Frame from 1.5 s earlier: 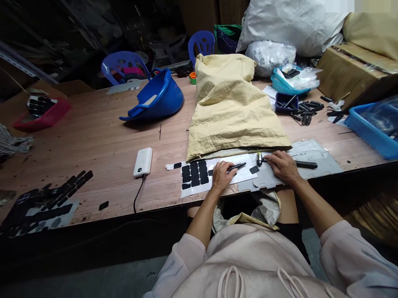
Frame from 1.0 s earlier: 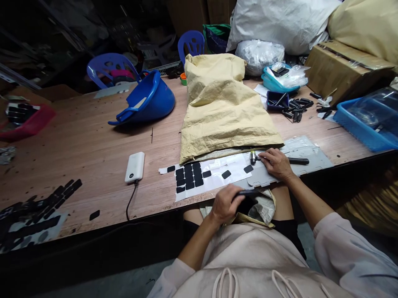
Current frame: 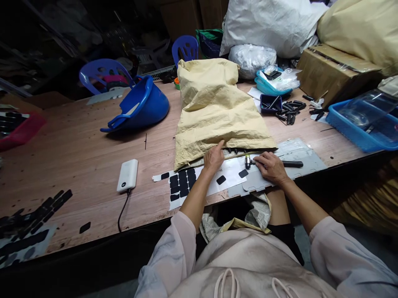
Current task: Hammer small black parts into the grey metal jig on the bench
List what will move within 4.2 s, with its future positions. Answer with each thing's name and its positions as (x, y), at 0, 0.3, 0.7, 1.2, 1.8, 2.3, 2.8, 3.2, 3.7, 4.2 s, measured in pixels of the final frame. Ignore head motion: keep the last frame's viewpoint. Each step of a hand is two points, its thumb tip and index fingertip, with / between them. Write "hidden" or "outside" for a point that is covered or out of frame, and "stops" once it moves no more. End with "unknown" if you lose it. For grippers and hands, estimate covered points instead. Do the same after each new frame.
small hammer with black handle: (274, 163) (273, 163) (274, 163) (274, 163) (274, 164) (252, 179) (253, 179) (258, 178) (278, 165) (278, 165)
slim black plastic part: hidden hidden hidden (226, 169) (227, 174) (226, 175) (226, 175) (227, 174) (227, 171) (240, 195)
left hand: (220, 151)/(223, 141) (220, 136)/(221, 126) (230, 146)/(227, 148) (223, 173)/(224, 169) (228, 177)/(227, 173) (228, 178)/(226, 176) (229, 178)/(226, 175) (228, 177)/(227, 175) (226, 173)/(226, 174) (238, 198)/(240, 195)
right hand: (256, 162)/(253, 161) (256, 162)/(253, 160) (256, 162)/(254, 161) (256, 162)/(254, 161) (257, 161)/(254, 159) (236, 175)/(228, 170) (238, 175)/(230, 171) (243, 174)/(235, 169) (260, 162)/(256, 160) (260, 162)/(256, 160)

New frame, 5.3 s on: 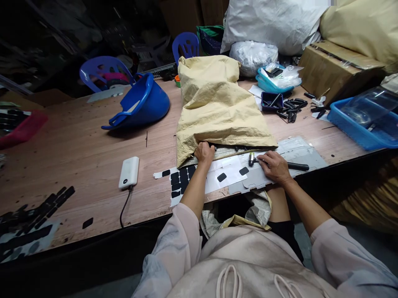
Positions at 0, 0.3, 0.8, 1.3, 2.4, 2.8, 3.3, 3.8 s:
small hammer with black handle: (278, 163) (278, 163) (278, 163) (277, 165) (262, 173) (272, 166) (275, 161) (276, 162)
slim black plastic part: (213, 148) (212, 158) (229, 172) (229, 171) (229, 172) (230, 173) (229, 172) (238, 210)
left hand: (211, 146)/(210, 148) (213, 162)/(212, 161) (229, 175)/(229, 171) (229, 174)/(229, 170) (230, 174)/(230, 171) (229, 175)/(230, 171) (228, 175)/(229, 170) (236, 213)/(239, 210)
right hand: (260, 160)/(256, 158) (259, 161)/(256, 158) (260, 160)/(257, 158) (258, 159)/(255, 157) (245, 169)/(237, 164) (255, 161)/(249, 156) (257, 161)/(254, 159) (257, 161)/(255, 159)

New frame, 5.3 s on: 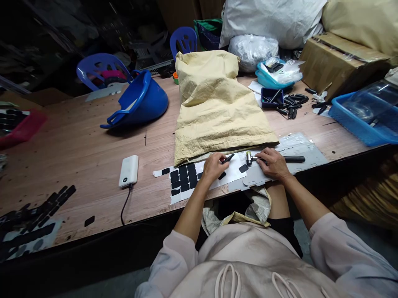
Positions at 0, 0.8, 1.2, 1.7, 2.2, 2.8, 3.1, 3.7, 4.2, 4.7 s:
small hammer with black handle: (275, 159) (260, 170) (254, 175) (265, 170) (277, 160) stops
slim black plastic part: (228, 158) (230, 170) (228, 170) (230, 169) (230, 167) hidden hidden hidden hidden hidden
left hand: (227, 164)/(227, 161) (230, 172)/(230, 169) (231, 172)/(229, 170) (230, 172)/(230, 169) (228, 169)/(229, 168) (235, 208)/(236, 204) (232, 167)/(236, 167) (222, 132)/(225, 126) (226, 138)/(225, 137) (221, 154)/(223, 148)
right hand: (257, 159)/(255, 157) (245, 165)/(238, 160) (240, 172)/(230, 167) (248, 165)/(241, 160) (259, 158)/(255, 156) stops

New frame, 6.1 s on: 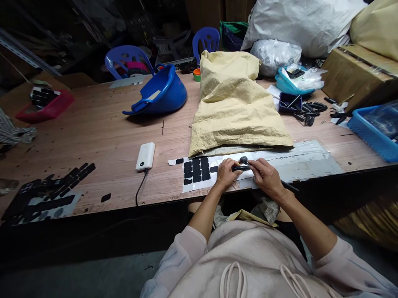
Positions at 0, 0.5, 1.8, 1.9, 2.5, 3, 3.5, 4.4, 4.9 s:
small hammer with black handle: (268, 175) (271, 176) (290, 165) (291, 165) (291, 165) (291, 165) (291, 165) (270, 174) (271, 175)
slim black plastic part: (241, 167) (241, 168) (249, 203) hidden hidden hidden hidden hidden hidden
slim black plastic part: hidden hidden hidden hidden hidden hidden (236, 145) (241, 167) (241, 167)
left hand: (240, 171)/(239, 168) (239, 171)/(239, 168) (246, 205)/(246, 203) (241, 206)/(241, 203) (233, 150)/(233, 146) (233, 131)/(231, 128) (234, 148)/(234, 147) (241, 170)/(240, 167) (241, 170)/(241, 167)
right hand: (250, 167)/(245, 162) (254, 168)/(248, 163) (272, 159)/(269, 157) (272, 159)/(269, 157) (272, 159)/(269, 157) (271, 160)/(269, 158) (272, 160)/(269, 158) (251, 166)/(246, 161) (254, 168)/(247, 161)

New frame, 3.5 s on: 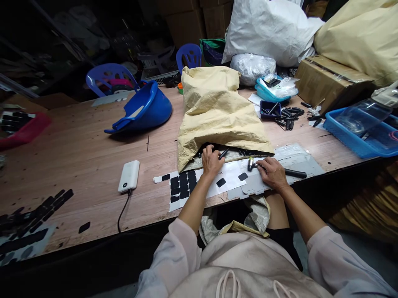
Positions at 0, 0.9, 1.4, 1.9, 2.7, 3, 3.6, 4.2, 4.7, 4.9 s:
small hammer with black handle: (277, 170) (256, 182) (257, 182) (276, 168) (277, 167) (277, 168) (276, 167) (277, 167) (258, 179) (255, 185)
slim black plastic part: (223, 154) (229, 176) (230, 176) (231, 175) (237, 212) hidden hidden hidden hidden hidden
left hand: (222, 158)/(221, 157) (230, 179)/(229, 177) (230, 179)/(229, 176) (230, 179)/(229, 176) (237, 215)/(237, 213) (242, 215)/(243, 214) (210, 155)/(209, 156) (230, 180)/(230, 176) stops
right hand: (259, 166)/(256, 164) (238, 175)/(232, 171) (241, 177)/(234, 170) (258, 162)/(253, 159) (258, 163)/(255, 160) (258, 163)/(255, 160) (258, 163)/(255, 161) (258, 163)/(255, 161) (242, 171)/(235, 165) (239, 179)/(230, 173)

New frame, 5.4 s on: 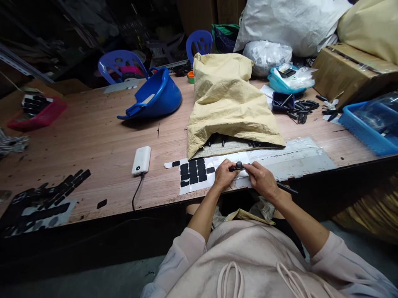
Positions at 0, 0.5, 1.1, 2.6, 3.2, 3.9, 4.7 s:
small hammer with black handle: (265, 178) (268, 178) (283, 162) (267, 176) (263, 178) (270, 175) (269, 180)
right hand: (248, 170)/(240, 165) (250, 167)/(244, 164) (274, 157)/(271, 154) (251, 167)/(246, 163) (248, 169)/(241, 164) (255, 163)/(250, 159) (256, 169)/(251, 164)

